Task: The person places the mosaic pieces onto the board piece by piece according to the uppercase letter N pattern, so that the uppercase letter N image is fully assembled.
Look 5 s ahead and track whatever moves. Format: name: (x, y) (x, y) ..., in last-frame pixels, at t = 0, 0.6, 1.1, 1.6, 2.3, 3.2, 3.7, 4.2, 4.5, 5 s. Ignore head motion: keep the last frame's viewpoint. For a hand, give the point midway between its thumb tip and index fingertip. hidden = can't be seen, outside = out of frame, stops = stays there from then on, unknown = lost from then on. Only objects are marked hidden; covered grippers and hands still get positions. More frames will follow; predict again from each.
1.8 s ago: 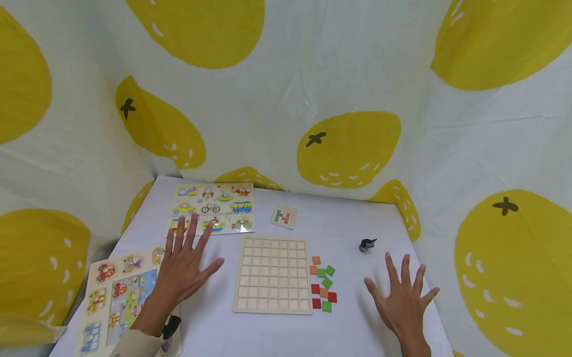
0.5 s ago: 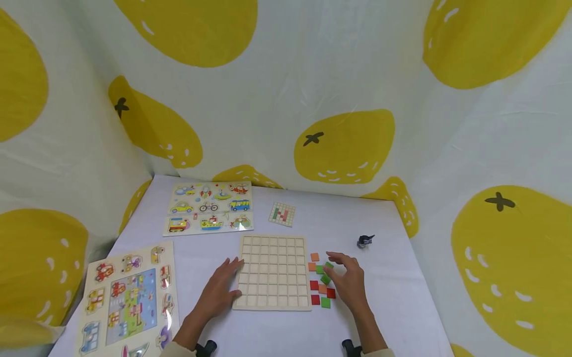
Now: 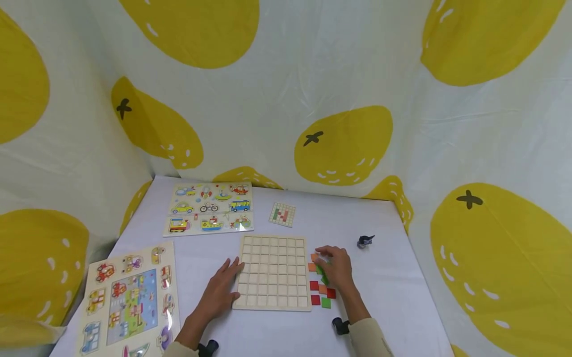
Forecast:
orange square tile: (315, 257) (315, 257) (313, 253) (292, 257) (282, 260) stops
orange square tile: (312, 267) (312, 267) (312, 267) (312, 267) (312, 267) (312, 267) (311, 267) (314, 268) (315, 265) (295, 272)
right hand: (322, 255) (320, 257) (319, 252) (298, 256) (289, 259) (321, 264) (318, 270) (321, 267) (321, 263) (304, 271)

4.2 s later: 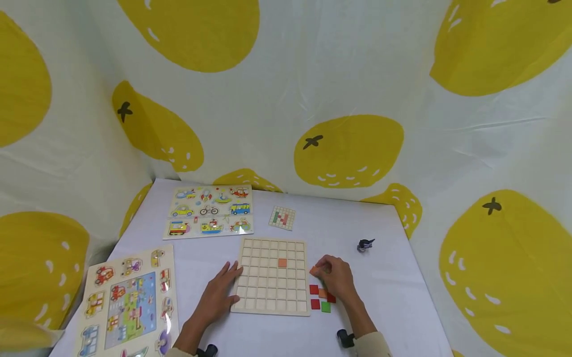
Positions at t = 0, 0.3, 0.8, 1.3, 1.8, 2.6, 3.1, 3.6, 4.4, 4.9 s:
orange square tile: (315, 271) (315, 267) (295, 274) (284, 271) stops
orange square tile: (323, 294) (323, 294) (323, 294) (323, 294) (323, 294) (323, 293) (323, 293) (323, 293) (320, 288) (294, 287)
right hand: (321, 270) (321, 266) (304, 274) (291, 271) (290, 273) (322, 278) (328, 294) (328, 295) (323, 288) (301, 287)

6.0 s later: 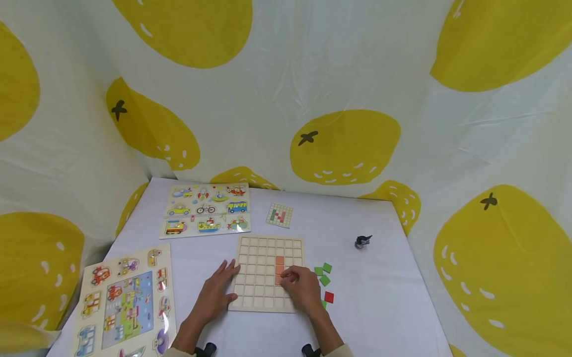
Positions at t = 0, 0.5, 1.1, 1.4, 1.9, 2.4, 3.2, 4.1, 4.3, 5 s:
red square tile: (310, 286) (310, 286) (310, 284) (311, 284) (312, 287) (306, 285) (281, 289) stops
right hand: (287, 280) (313, 287) (318, 285) (316, 286) (319, 288) (314, 285) (288, 289) (296, 290) (309, 290) (317, 304)

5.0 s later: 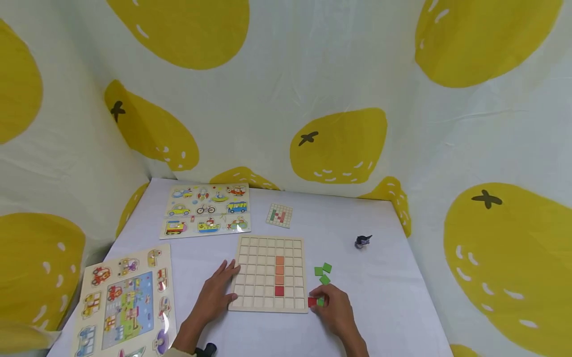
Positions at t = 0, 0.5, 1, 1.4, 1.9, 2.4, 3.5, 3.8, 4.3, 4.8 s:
red square tile: (312, 301) (313, 300) (309, 294) (290, 290) (273, 283) stops
right hand: (317, 304) (317, 304) (316, 294) (296, 289) (279, 281) (274, 280) (290, 281) (314, 284) (340, 294) (337, 297)

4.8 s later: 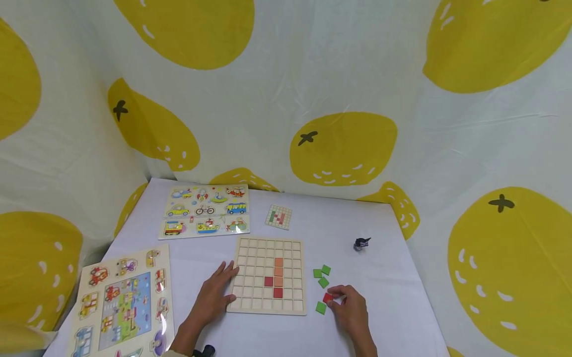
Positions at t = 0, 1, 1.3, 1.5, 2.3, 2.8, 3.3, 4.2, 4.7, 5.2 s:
red square tile: (327, 297) (318, 291) (300, 286) (290, 283) (265, 275) (259, 272) stops
right hand: (336, 299) (326, 291) (308, 286) (297, 283) (272, 274) (266, 272) (267, 271) (265, 270) (286, 263) (323, 263)

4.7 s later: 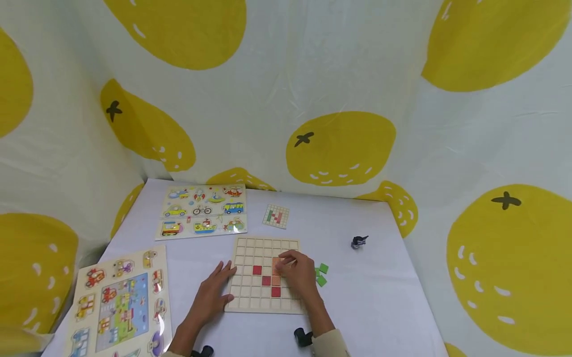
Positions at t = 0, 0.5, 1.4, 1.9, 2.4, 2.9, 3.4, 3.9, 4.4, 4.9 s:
green square tile: (324, 268) (324, 268) (323, 268) (322, 267) (297, 263) (267, 265) (249, 262) stops
right hand: (283, 262) (320, 262) (328, 269) (328, 267) (305, 262) (274, 263) (257, 261) (255, 258) (261, 257) (300, 260)

